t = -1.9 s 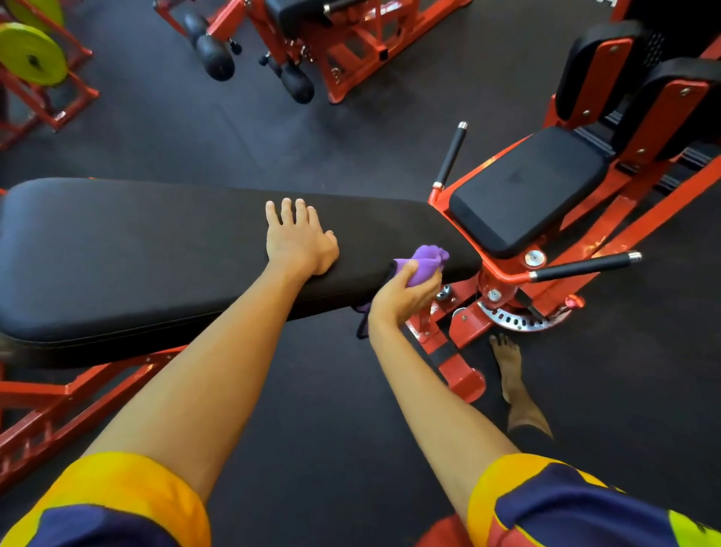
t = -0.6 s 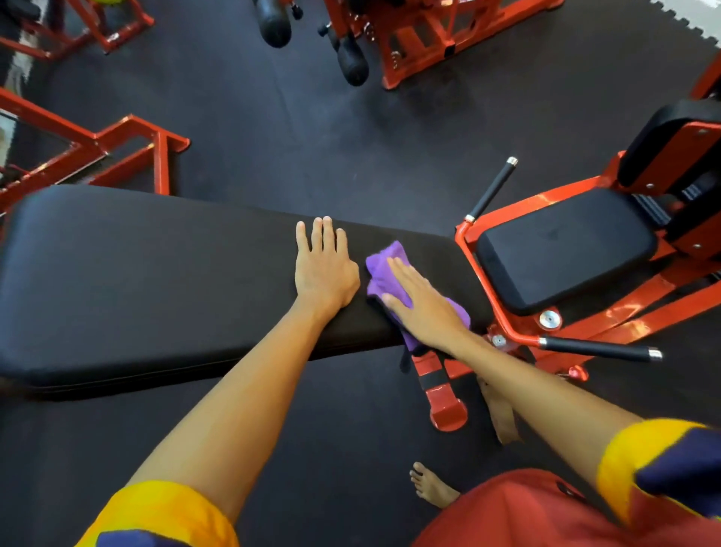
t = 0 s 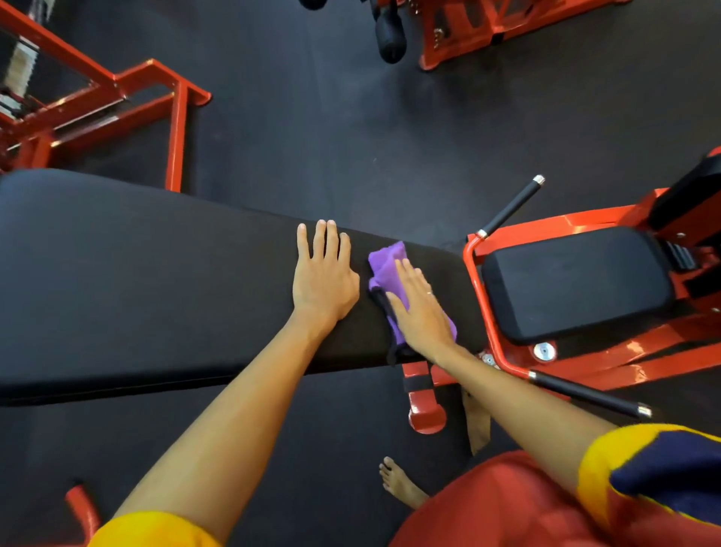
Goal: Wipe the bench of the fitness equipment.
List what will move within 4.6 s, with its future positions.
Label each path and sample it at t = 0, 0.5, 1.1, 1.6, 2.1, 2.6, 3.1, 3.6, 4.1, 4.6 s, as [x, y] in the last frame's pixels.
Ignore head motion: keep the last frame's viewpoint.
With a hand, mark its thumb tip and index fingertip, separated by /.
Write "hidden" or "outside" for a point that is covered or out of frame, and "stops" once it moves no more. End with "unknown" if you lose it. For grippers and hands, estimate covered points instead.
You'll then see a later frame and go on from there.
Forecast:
purple cleaning cloth: [398, 293] [393, 251] [412, 255] [428, 267] [436, 298] [446, 332] [458, 344] [452, 340] [451, 332] [448, 305]
left hand: [350, 265]/[339, 231] [361, 257]/[346, 224] [363, 256]/[347, 223] [362, 257]/[346, 225] [374, 262]/[354, 225] [391, 266]/[382, 232] [411, 274]/[403, 241] [411, 275]/[405, 241] [411, 274]/[404, 239] [411, 269]/[403, 238]
right hand: [391, 293]/[402, 261] [386, 234]/[385, 226] [400, 228]/[405, 233] [427, 264]/[423, 245] [436, 300]/[437, 271] [447, 327]/[449, 302] [461, 334]/[481, 325] [453, 326]/[465, 315] [449, 317]/[470, 303] [448, 295]/[462, 275]

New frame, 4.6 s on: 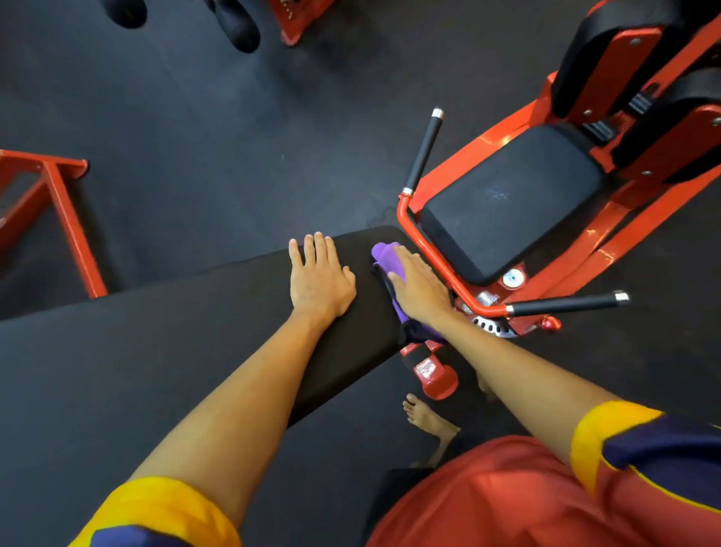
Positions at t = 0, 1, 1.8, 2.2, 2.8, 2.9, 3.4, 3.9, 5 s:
purple cleaning cloth: [398, 283] [388, 233] [396, 238] [394, 236] [407, 238] [412, 241] [415, 244] [434, 268] [453, 308]
left hand: [343, 266]/[322, 237] [349, 252]/[325, 229] [352, 250]/[329, 231] [359, 247]/[338, 232] [363, 244]/[342, 230] [363, 245]/[343, 231] [367, 243]/[347, 230] [376, 247]/[359, 225] [411, 274]/[396, 246]
right hand: [393, 274]/[399, 246] [368, 214]/[377, 216] [392, 238]/[399, 229] [383, 238]/[389, 221] [398, 233]/[409, 228] [402, 227]/[412, 229] [407, 241]/[420, 238] [428, 266]/[440, 263] [447, 298]/[464, 298]

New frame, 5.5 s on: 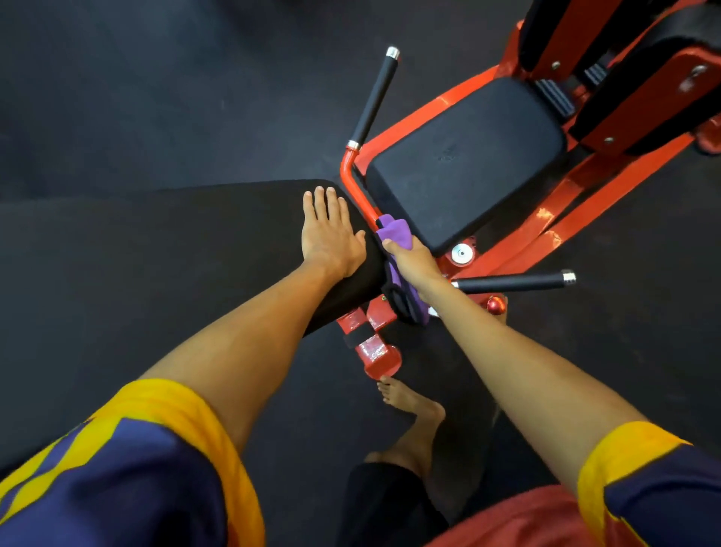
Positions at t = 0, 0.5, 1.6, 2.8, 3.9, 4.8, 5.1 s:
purple cleaning cloth: [399, 259] [436, 207] [409, 164] [400, 156] [425, 172] [443, 191] [466, 209]
left hand: [359, 227]/[336, 194] [371, 232]/[352, 218] [376, 212]/[354, 188] [369, 198]/[347, 178] [371, 200]/[349, 181] [385, 224]/[363, 201] [395, 238]/[374, 209]
right hand: [386, 243]/[389, 243] [414, 234]/[402, 201] [392, 200]/[372, 187] [365, 186]/[363, 167] [404, 214]/[382, 197] [418, 222]/[394, 199] [465, 233]/[430, 236]

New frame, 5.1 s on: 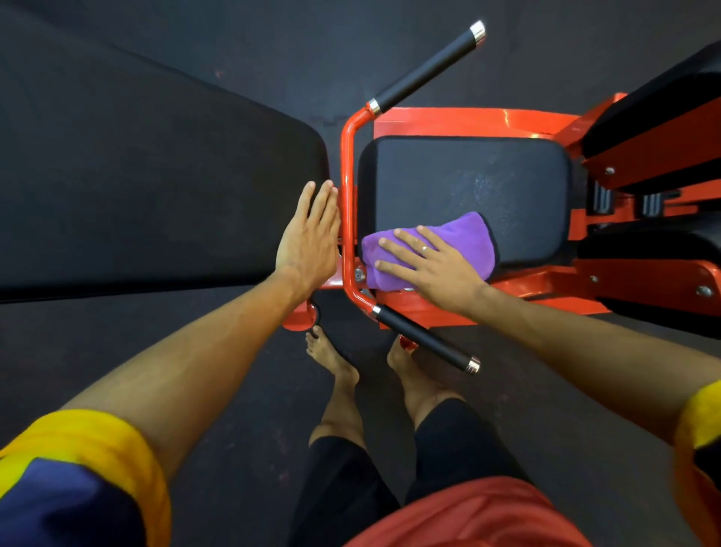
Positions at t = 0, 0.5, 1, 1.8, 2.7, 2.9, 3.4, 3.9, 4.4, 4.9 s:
purple cleaning cloth: [433, 250] [425, 255] [452, 220] [471, 225] [459, 158] [487, 167] [486, 181] [520, 204] [534, 194] [541, 167]
left hand: [344, 236]/[343, 194] [346, 240]/[344, 196] [351, 232]/[350, 195] [395, 171]/[388, 134] [397, 167]/[388, 136] [397, 170]/[388, 136] [397, 170]/[387, 135] [415, 167]/[409, 134] [454, 155]/[448, 133] [454, 158]/[449, 136]
right hand: [417, 270]/[383, 254] [403, 268]/[376, 254] [408, 232]/[413, 185] [432, 231]/[454, 190] [405, 129]/[428, 140] [447, 145]/[468, 137] [460, 179]/[486, 135] [494, 200]/[526, 161] [513, 193]/[544, 151] [511, 132]/[530, 144]

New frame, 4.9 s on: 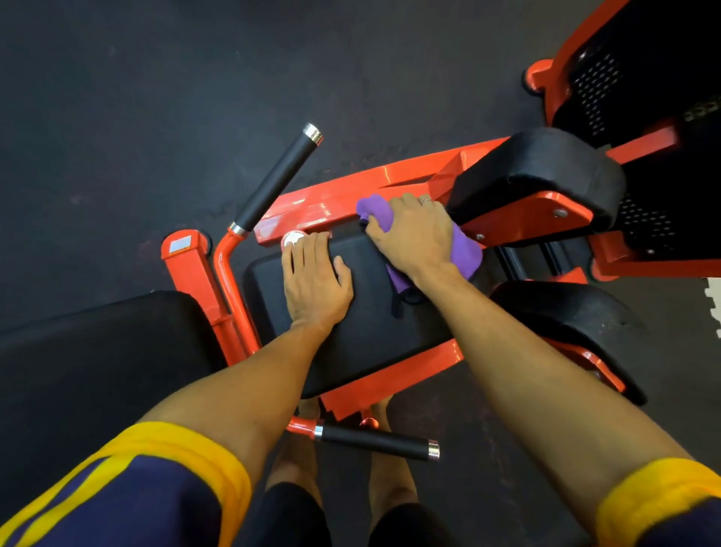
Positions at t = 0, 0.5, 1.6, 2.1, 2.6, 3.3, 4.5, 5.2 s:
purple cleaning cloth: [419, 242] [423, 239] [446, 282] [445, 281] [435, 311] [440, 314] [403, 350] [366, 346]
left hand: [336, 260]/[323, 238] [335, 260]/[322, 237] [346, 272]/[351, 235] [351, 275]/[354, 237] [350, 276]/[355, 238] [355, 294]/[375, 261] [355, 293]/[376, 261] [335, 292]/[356, 263]
right hand: [378, 221]/[402, 222] [370, 215]/[395, 215] [446, 246]/[472, 255] [445, 245]/[469, 263] [414, 294]/[460, 289] [424, 324]/[467, 319] [380, 343]/[415, 365] [345, 341]/[373, 319]

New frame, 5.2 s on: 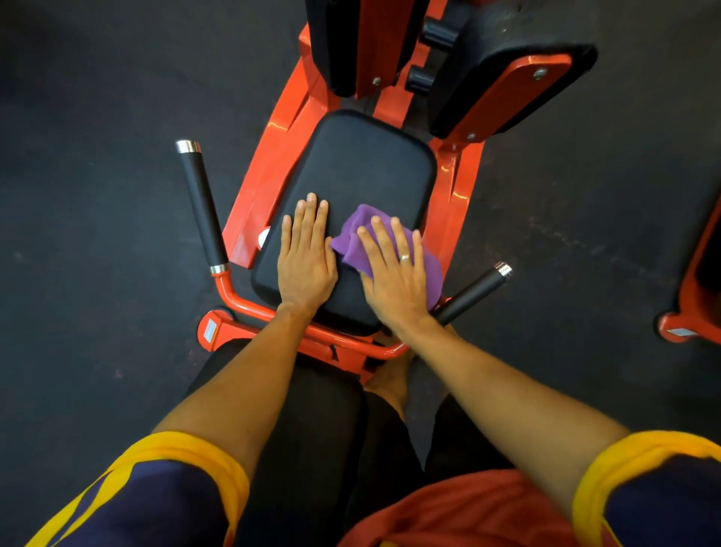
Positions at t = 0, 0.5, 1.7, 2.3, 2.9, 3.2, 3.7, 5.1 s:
purple cleaning cloth: [383, 250] [385, 259] [558, 228] [674, 61] outside [527, 7] [527, 23] [535, 48]
left hand: [325, 238]/[316, 203] [329, 249]/[315, 214] [478, 264]/[445, 265] [566, 84]/[496, 103] [523, 43]/[463, 59] [493, 42]/[469, 52] [515, 61]/[494, 49] [523, 21]/[490, 49]
right hand: [367, 263]/[367, 226] [376, 285]/[386, 246] [556, 252]/[562, 198] [674, 94]/[679, 16] [612, 25]/outside [542, 1]/outside [561, 17]/[489, 24] [516, 5]/[484, 67]

